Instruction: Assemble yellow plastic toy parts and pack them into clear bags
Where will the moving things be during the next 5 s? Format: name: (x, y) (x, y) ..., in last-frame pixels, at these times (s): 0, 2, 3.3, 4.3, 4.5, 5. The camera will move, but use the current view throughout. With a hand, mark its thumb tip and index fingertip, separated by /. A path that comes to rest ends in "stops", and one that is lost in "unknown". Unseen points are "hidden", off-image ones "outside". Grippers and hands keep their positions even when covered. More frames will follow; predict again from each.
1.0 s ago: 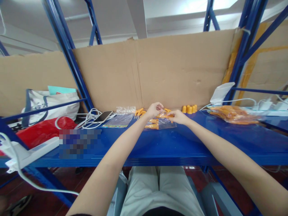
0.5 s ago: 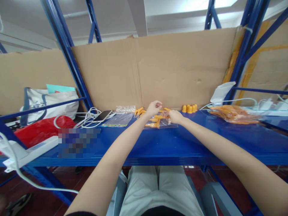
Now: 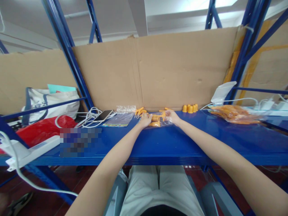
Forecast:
assembled yellow corkscrew: hidden hidden (181, 117) (180, 113) (176, 113) (170, 116)
left hand: (151, 114)/(149, 113) (154, 118)/(152, 116) (153, 117)/(152, 115) (153, 118)/(155, 120) (153, 119)/(155, 120) (152, 117)/(152, 116)

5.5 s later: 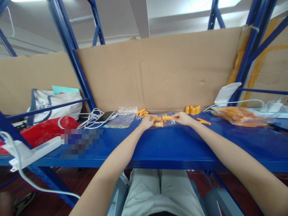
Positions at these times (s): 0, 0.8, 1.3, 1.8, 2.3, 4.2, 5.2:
assembled yellow corkscrew: (170, 118) (165, 121) (168, 124) hidden hidden hidden hidden
assembled yellow corkscrew: (200, 121) (200, 121) (200, 121) (200, 121) (200, 121) (178, 118) (166, 121)
left hand: (153, 118)/(153, 117) (156, 116)/(154, 118) (155, 118)/(154, 118) (152, 115)/(153, 117) (151, 114)/(153, 117) (150, 113)/(149, 110) (158, 116)/(153, 112)
right hand: (172, 119)/(169, 120) (165, 122)/(164, 122) (172, 118)/(174, 122) (167, 123)/(170, 126) (170, 125)/(169, 126) (180, 120)/(180, 120) (167, 122)/(166, 121)

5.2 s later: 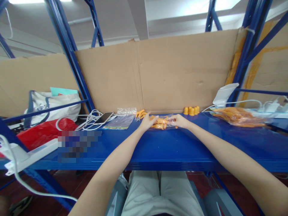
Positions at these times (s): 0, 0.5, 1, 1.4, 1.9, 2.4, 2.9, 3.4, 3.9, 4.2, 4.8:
clear plastic bag with printed edge: (161, 122) (161, 123) (161, 123) (161, 123) (163, 124) (163, 124) (159, 130) (160, 131) (161, 133) (162, 134) (162, 135)
left hand: (157, 117)/(152, 113) (157, 119)/(153, 114) (151, 111)/(152, 114) unknown
right hand: (166, 123)/(165, 122) (173, 121)/(177, 124) (166, 121)/(173, 122) (165, 122)/(171, 125) (166, 122)/(171, 125) (169, 123)/(172, 125) (173, 114)/(177, 117) (170, 120)/(171, 120) (172, 121)/(172, 120) (170, 121)/(170, 120) (173, 122)/(171, 120)

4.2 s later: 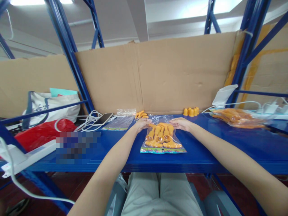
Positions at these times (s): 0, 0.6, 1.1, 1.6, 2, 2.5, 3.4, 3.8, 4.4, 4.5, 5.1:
clear plastic bag with printed edge: (162, 135) (162, 136) (162, 135) (162, 133) (162, 133) (162, 133) (158, 133) (155, 132) (155, 132) (156, 132) (160, 133)
left hand: (153, 122)/(151, 121) (151, 124)/(151, 122) (150, 125)/(150, 123) (147, 125)/(150, 126) (152, 124)/(152, 127) (154, 124)/(161, 123) (159, 121)/(161, 124) (159, 120)/(158, 124) (161, 119)/(160, 124) (161, 120)/(160, 124) (166, 123)/(164, 129)
right hand: (170, 122)/(170, 121) (172, 123)/(170, 121) (174, 125)/(173, 123) (176, 122)/(175, 124) (169, 121)/(172, 125) (169, 123)/(162, 124) (165, 123)/(161, 125) (165, 122)/(159, 125) (166, 122)/(161, 124) (166, 122)/(161, 124) (166, 120)/(169, 127)

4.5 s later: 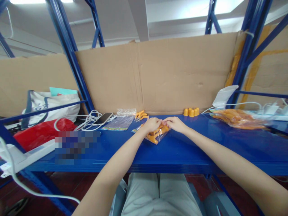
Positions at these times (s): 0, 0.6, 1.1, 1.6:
left hand: (161, 120)/(161, 125) (166, 123)/(164, 129) (166, 122)/(167, 125) (165, 120)/(167, 124)
right hand: (167, 123)/(161, 124) (166, 120)/(169, 127) (165, 123)/(167, 126) (164, 121)/(162, 124)

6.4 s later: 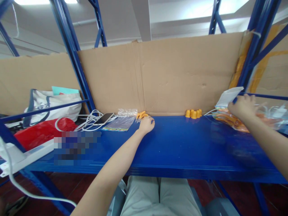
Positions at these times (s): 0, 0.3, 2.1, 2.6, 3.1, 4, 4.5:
yellow plastic sleeve: hidden hidden hidden (194, 118) (185, 114) (174, 120) (175, 119)
left hand: (153, 121)/(154, 122) (146, 124)/(145, 120) (150, 124)/(153, 121) (152, 126)/(153, 124) (152, 125)/(153, 123) (153, 123)/(154, 120) (153, 123)/(154, 120)
right hand: (227, 103)/(230, 97) (198, 107)/(196, 101) unknown

